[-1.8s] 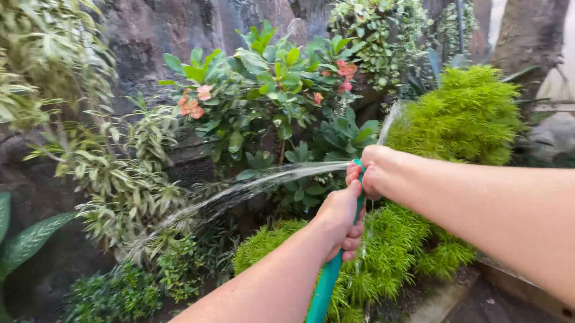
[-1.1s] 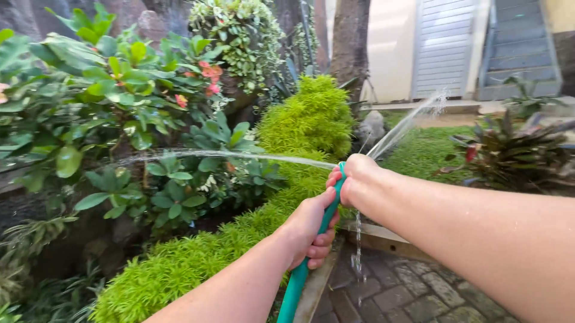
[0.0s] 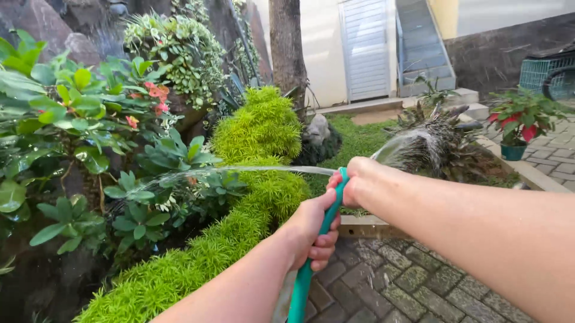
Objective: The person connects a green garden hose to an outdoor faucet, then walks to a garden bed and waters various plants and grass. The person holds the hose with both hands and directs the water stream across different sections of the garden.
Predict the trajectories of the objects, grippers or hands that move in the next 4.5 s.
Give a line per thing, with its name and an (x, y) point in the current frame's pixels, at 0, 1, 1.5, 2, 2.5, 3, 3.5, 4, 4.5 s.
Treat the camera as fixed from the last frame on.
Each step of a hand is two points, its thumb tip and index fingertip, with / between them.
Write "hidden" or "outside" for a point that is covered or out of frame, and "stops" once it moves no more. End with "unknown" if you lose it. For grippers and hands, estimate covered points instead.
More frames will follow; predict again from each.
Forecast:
green garden hose: (314, 246) (250, 238) (213, 255) (241, 258) (299, 248) (273, 251) (263, 234) (220, 234) (198, 240)
left hand: (332, 190)/(336, 224) (232, 159)/(244, 192) (199, 183)/(211, 214) (233, 190)/(242, 222) (298, 184)/(308, 218) (274, 191)/(279, 227) (252, 166)/(260, 204) (197, 159)/(215, 193) (171, 162)/(191, 197)
right hand: (344, 173)/(336, 171) (262, 134)/(250, 137) (233, 159)/(217, 164) (261, 170)/(259, 169) (319, 166)/(313, 168) (290, 178)/(285, 174) (267, 149)/(261, 149) (223, 131)/(209, 139) (200, 132)/(184, 142)

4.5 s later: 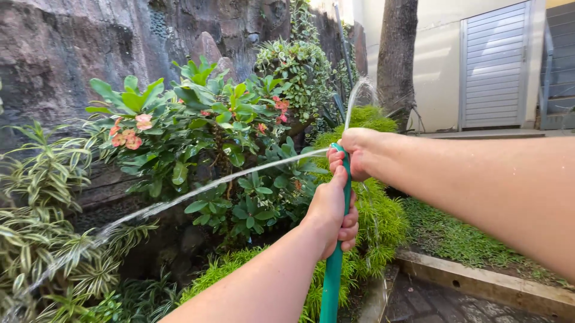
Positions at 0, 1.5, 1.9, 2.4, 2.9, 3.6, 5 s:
green garden hose: (339, 241) (317, 255) (317, 264) (301, 285) (279, 289) (261, 228) (251, 230)
left hand: (339, 165)/(353, 200) (318, 183)/(325, 220) (314, 207)/(325, 246) (295, 230)/(306, 273) (274, 224)/(282, 265) (248, 143)/(266, 182) (245, 151)/(260, 190)
right hand: (343, 143)/(331, 150) (319, 162)/(312, 167) (315, 192)/(309, 189) (300, 216)/(296, 212) (282, 202)/(277, 202) (252, 113)/(239, 126) (259, 123)/(246, 133)

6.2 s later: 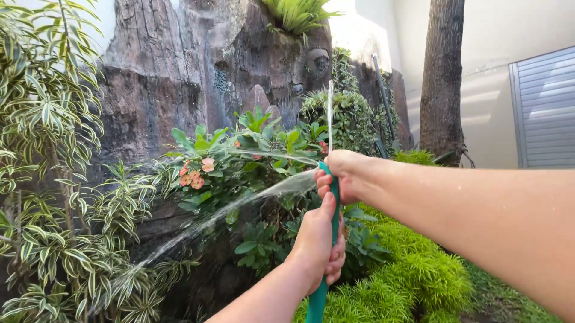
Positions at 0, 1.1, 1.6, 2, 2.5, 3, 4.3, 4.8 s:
green garden hose: (332, 244) (324, 255) (317, 257) (320, 263) (316, 263) (281, 283) (294, 253) (307, 262)
left hand: (331, 193)/(339, 230) (314, 212)/(336, 241) (330, 232)/(334, 242) (327, 233)/(334, 270) (333, 245)/(327, 258) (289, 266)/(290, 276) (291, 213)/(307, 242) (301, 220)/(321, 248)
right hand: (326, 174)/(318, 171) (327, 172)/(323, 172) (324, 152)/(316, 168) (319, 182)/(310, 180) (320, 184)/(314, 182) (272, 185)/(270, 192) (298, 146)/(288, 154) (311, 160)/(300, 168)

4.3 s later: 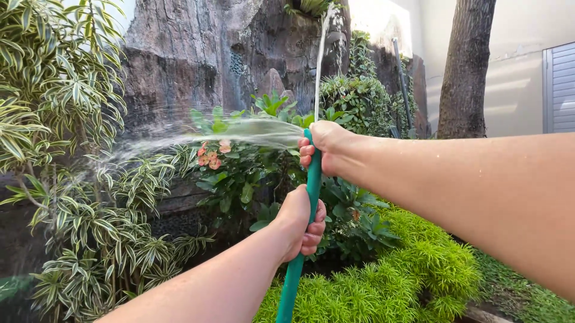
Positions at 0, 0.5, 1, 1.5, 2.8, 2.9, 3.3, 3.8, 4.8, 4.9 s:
green garden hose: (306, 227) (319, 235) (266, 292) outside outside outside outside outside outside outside
left hand: (305, 189)/(320, 215) (315, 196)/(333, 222) (255, 252)/(274, 279) outside (554, 280)/outside outside outside outside outside outside
right hand: (313, 127)/(303, 135) (326, 141)/(315, 148) (268, 192)/(258, 200) (208, 287)/(203, 285) (558, 263)/(550, 257) outside outside outside outside outside

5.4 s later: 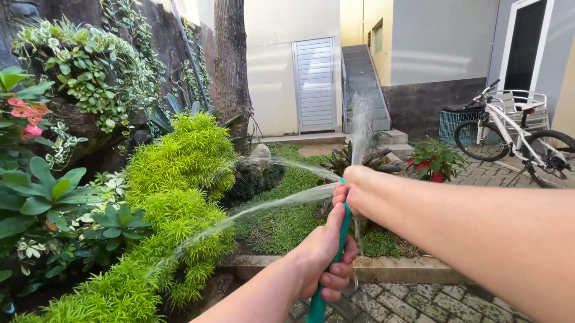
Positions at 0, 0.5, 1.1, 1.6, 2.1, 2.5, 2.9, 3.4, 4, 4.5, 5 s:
green garden hose: (337, 252) (342, 244) (333, 242) (305, 249) (312, 241) (322, 233) (331, 230) (334, 239) (335, 237) (334, 233) (323, 248)
left hand: (338, 197)/(346, 257) (345, 195)/(350, 253) (334, 191)/(340, 244) (307, 194)/(312, 240) (314, 177)/(319, 226) (324, 164)/(329, 219) (335, 162)/(339, 217) (335, 169)/(344, 221) (337, 169)/(344, 221) (332, 170)/(341, 222) (322, 184)/(330, 236)
right hand: (343, 181)/(342, 183) (349, 182)/(345, 182) (335, 184)/(336, 178) (317, 173)/(311, 174) (323, 168)/(317, 170) (331, 164)/(326, 165) (340, 158)/(334, 159) (336, 164)/(335, 165) (342, 163)/(337, 165) (335, 166)/(332, 167) (326, 183)/(325, 180)

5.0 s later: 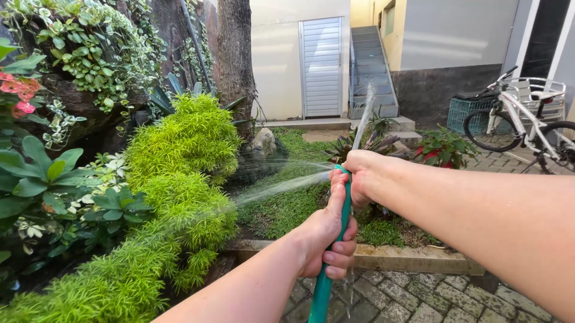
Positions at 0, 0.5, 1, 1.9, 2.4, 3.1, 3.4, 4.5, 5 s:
green garden hose: (334, 245) (326, 251) (332, 245) (334, 244) (340, 251) (338, 259) (349, 276) outside outside
left hand: (337, 175)/(345, 234) (330, 173)/(338, 235) (334, 169)/(343, 233) (339, 172)/(345, 235) (346, 172)/(352, 237) (323, 186)/(350, 250) (345, 201)/(364, 268) outside unknown
right hand: (338, 173)/(338, 170) (336, 168)/(329, 167) (338, 168)/(335, 165) (341, 170)/(338, 167) (349, 172)/(343, 170) (341, 180)/(338, 177) (356, 193)/(356, 191) (423, 283)/(416, 294) (433, 305)/(418, 321)

